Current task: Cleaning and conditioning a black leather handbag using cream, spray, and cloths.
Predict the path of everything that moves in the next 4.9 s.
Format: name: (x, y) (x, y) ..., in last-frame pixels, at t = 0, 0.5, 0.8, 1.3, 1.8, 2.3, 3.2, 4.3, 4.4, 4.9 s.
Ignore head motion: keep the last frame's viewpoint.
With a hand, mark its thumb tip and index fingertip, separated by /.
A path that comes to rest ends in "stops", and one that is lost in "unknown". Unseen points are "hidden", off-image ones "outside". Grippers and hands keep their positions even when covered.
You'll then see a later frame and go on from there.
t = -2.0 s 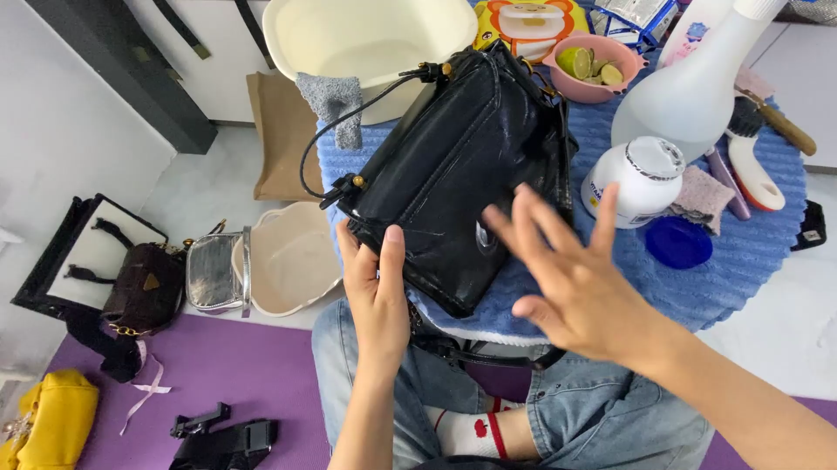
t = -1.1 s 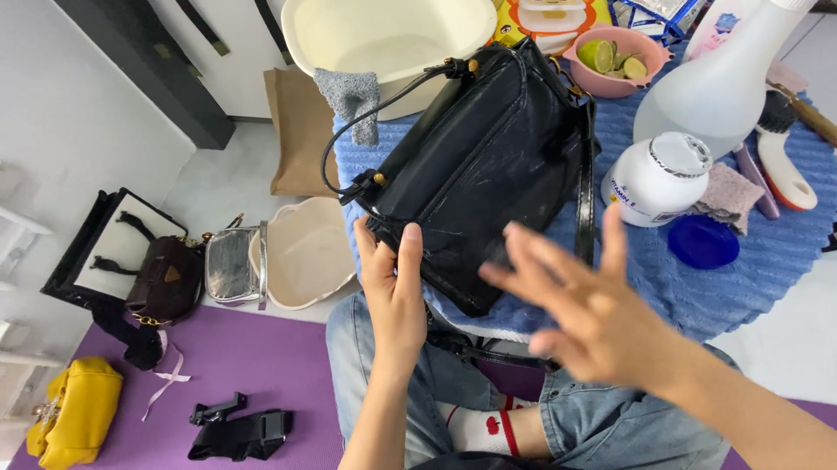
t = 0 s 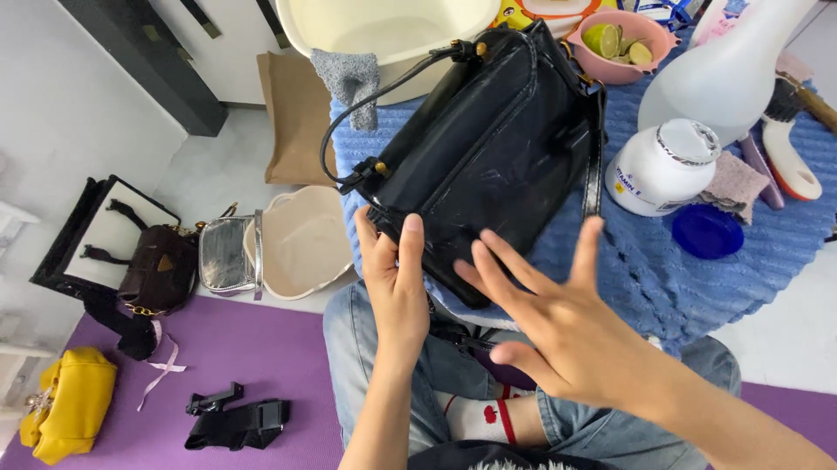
left hand: (414, 225)/(429, 235) (414, 229)/(427, 241) (411, 237)/(429, 232) (388, 245)/(377, 209) (391, 243)/(380, 208) (382, 243)/(369, 205) (389, 242)/(375, 203) (443, 241)/(433, 249) (459, 249)/(436, 257) (456, 253)/(436, 247)
right hand: (492, 354)/(478, 260) (488, 336)/(498, 238) (452, 355)/(453, 248) (478, 303)/(503, 198) (487, 275)/(520, 180) (528, 327)/(514, 223) (459, 346)/(450, 248) (499, 346)/(491, 265) (531, 269)/(560, 187) (516, 288)/(553, 201)

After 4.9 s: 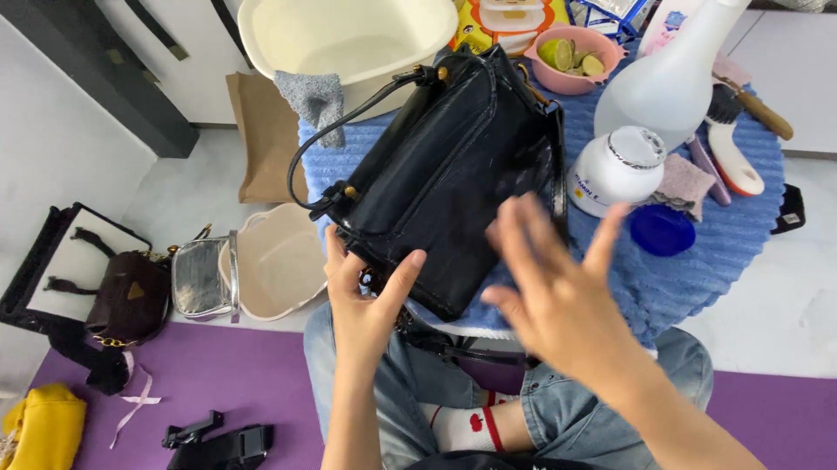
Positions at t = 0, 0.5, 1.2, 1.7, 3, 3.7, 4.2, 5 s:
left hand: (423, 260)/(404, 256) (415, 265)/(399, 264) (418, 261)/(401, 258) (420, 264)/(406, 259) (379, 259)/(393, 236) (347, 257)/(358, 219) (348, 256)/(348, 217) (376, 252)/(385, 280)
right hand: (481, 292)/(511, 206) (468, 348)/(458, 275) (459, 293)/(479, 199) (456, 302)/(509, 201) (418, 322)/(431, 224) (398, 338)/(396, 233) (442, 350)/(425, 260) (485, 294)/(495, 203)

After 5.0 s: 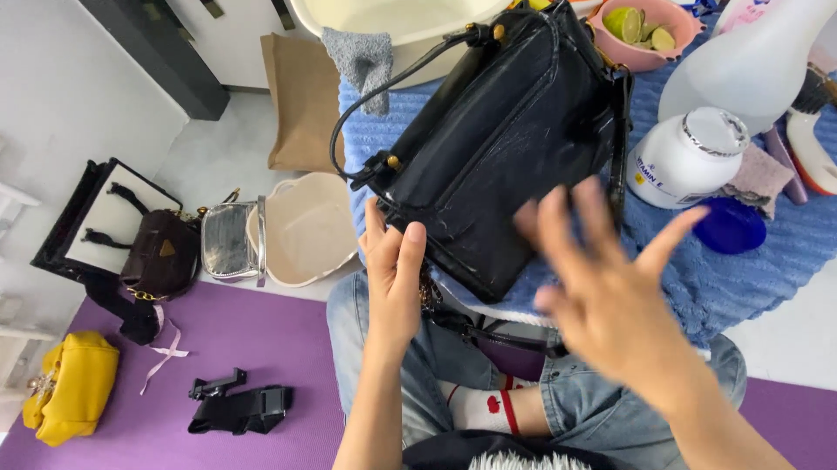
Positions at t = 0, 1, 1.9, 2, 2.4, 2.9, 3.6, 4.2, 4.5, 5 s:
black leather handbag: (501, 150) (497, 151) (498, 163) (495, 166) (469, 199) (501, 194) stops
left hand: (418, 235)/(423, 265) (408, 238)/(430, 248) (436, 229)/(436, 248) (429, 227)/(434, 236) (346, 236)/(367, 253) (405, 230)/(412, 209) (412, 237)/(416, 247) stops
right hand: (538, 288)/(553, 191) (456, 341)/(445, 239) (686, 150)/(709, 90) (726, 142)/(759, 75) (656, 256)/(665, 175) (680, 292)/(691, 220) (629, 313)/(605, 219) (578, 341)/(569, 239) (595, 313)/(584, 195) (763, 143)/(802, 76)

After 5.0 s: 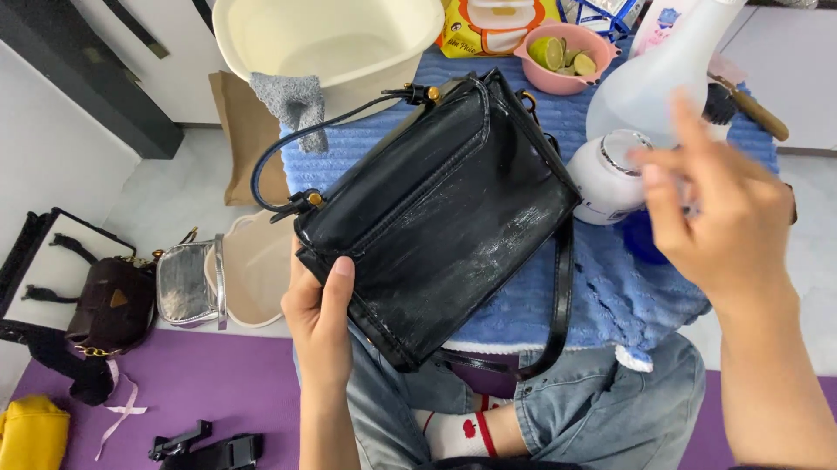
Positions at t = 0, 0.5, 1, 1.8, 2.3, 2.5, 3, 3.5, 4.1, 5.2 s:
left hand: (346, 267)/(356, 279) (341, 270)/(352, 268) (346, 269)/(354, 279) (349, 267)/(357, 285) (350, 267)/(358, 274) (350, 265)/(356, 275) (349, 265)/(360, 276) (354, 269)/(363, 270) (358, 273)/(367, 264) (362, 284)/(368, 288)
right hand: (662, 157)/(682, 96) (697, 157)/(718, 84) (516, 263)/(502, 154) (483, 309)/(476, 203) (498, 225)/(512, 113) (473, 202)/(484, 92) (474, 218)/(494, 111) (478, 191)/(477, 82) (472, 391)/(452, 272) (470, 337)/(473, 244)

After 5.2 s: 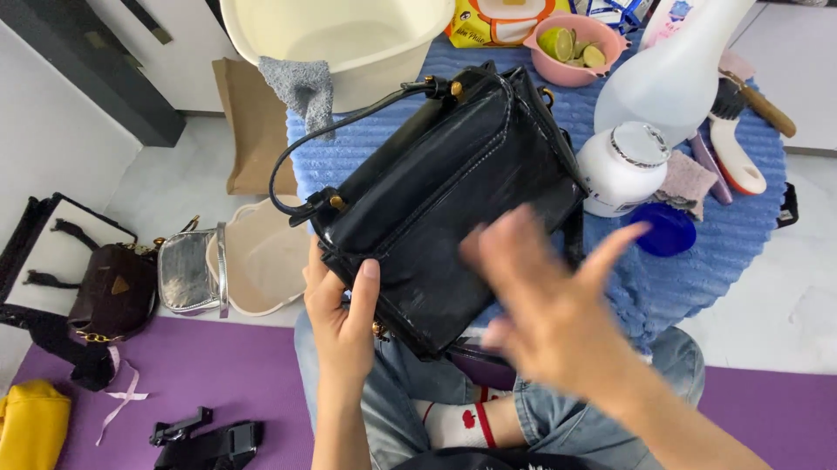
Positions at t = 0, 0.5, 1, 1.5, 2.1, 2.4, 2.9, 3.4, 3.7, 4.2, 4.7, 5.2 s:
left hand: (374, 272)/(380, 276) (372, 275)/(378, 274) (372, 273)/(380, 268) (328, 275)/(344, 221) (342, 274)/(374, 264) (344, 270)/(374, 267) (333, 273)/(338, 222) (326, 274)/(332, 221) (337, 277)/(343, 227) (358, 275)/(385, 257) (386, 275)/(382, 265) (386, 253)/(375, 254)
right hand: (483, 326)/(487, 233) (455, 374)/(427, 292) (473, 281)/(483, 189) (451, 266)/(514, 165) (402, 440)/(401, 308) (468, 318)/(511, 214) (385, 406)/(392, 284) (429, 451)/(438, 324) (394, 382)/(406, 265) (468, 332)/(490, 221) (504, 286)/(556, 202) (497, 327)/(525, 227)

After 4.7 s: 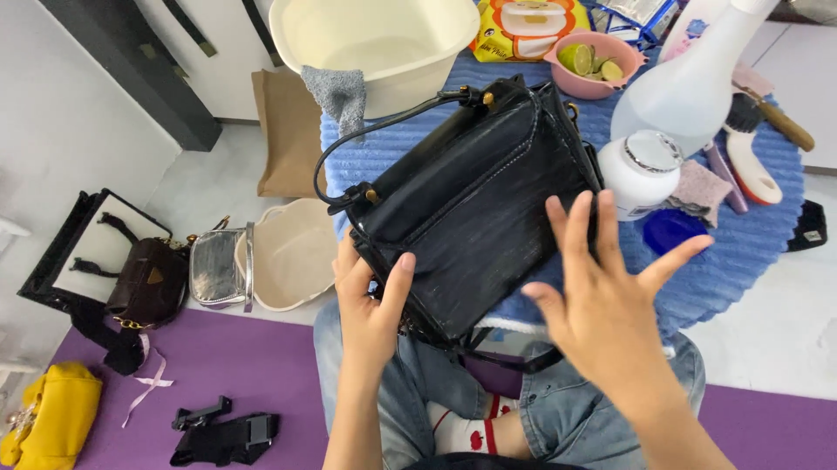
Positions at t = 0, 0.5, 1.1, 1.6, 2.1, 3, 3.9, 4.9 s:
black leather handbag: (473, 210) (466, 190) (457, 193) (458, 193) (473, 191) (471, 193) (468, 188) (443, 145)
left hand: (411, 264)/(407, 256) (411, 243)/(401, 244) (385, 223)/(379, 257) (363, 218)/(389, 224) (372, 218)/(394, 209) (383, 223)/(405, 237) (382, 224)/(403, 217) (374, 192)/(383, 193)
right hand: (523, 278)/(575, 198) (516, 316)/(545, 221) (574, 303)/(580, 220) (535, 228)/(574, 135) (458, 259)/(493, 151) (518, 191)/(560, 94) (468, 319)/(434, 219) (486, 270)/(488, 174)

